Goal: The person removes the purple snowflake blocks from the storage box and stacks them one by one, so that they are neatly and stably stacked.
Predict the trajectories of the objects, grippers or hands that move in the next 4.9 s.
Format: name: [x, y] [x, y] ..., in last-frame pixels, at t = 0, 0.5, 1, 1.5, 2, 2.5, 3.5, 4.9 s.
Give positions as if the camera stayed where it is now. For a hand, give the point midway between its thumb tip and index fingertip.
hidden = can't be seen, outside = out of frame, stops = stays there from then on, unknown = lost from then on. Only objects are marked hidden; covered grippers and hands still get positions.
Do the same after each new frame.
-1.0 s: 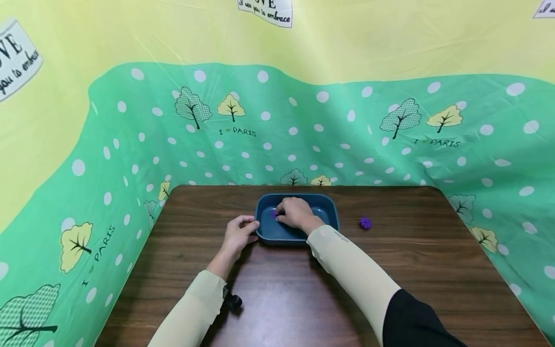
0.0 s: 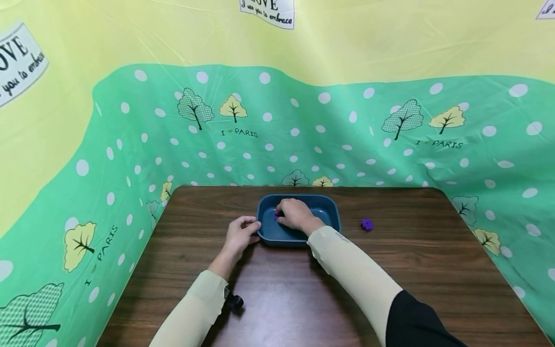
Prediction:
purple snowflake block: [278, 214] [281, 214] [286, 211] [297, 210] [311, 208] [331, 207] [364, 217] [365, 223]
right hand: [283, 218] [287, 215] [292, 213] [304, 212] [320, 210] [340, 210] [377, 219] [378, 226]

